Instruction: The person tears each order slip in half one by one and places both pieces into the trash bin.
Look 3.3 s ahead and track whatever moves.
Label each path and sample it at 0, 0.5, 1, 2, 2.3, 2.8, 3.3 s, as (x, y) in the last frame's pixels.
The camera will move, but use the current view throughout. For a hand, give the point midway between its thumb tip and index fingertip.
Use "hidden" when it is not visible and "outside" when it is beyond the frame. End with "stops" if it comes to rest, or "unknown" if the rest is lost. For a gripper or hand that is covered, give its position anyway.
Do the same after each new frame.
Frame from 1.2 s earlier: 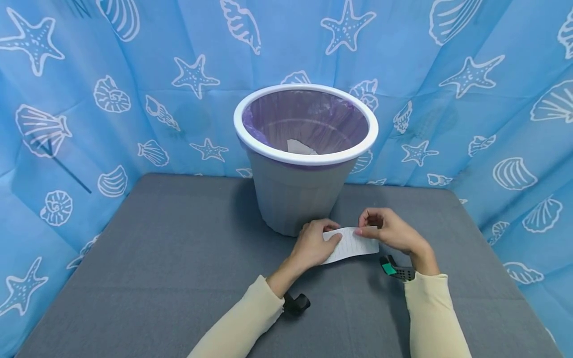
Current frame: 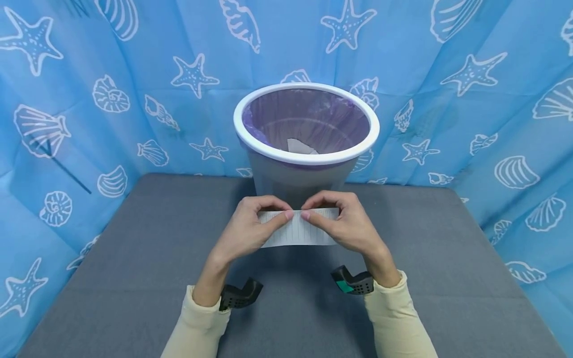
white lined paper order slip: (296, 229) (291, 235) (287, 231) (277, 223) (273, 217) (249, 194) (278, 88)
torn half of white order slip: hidden hidden hidden hidden hidden (338, 193) (342, 90)
left hand: (298, 215) (296, 216) (291, 212) (284, 204) (277, 201) (258, 164) (287, 58)
right hand: (308, 215) (303, 219) (301, 215) (308, 210) (317, 208) (349, 171) (347, 61)

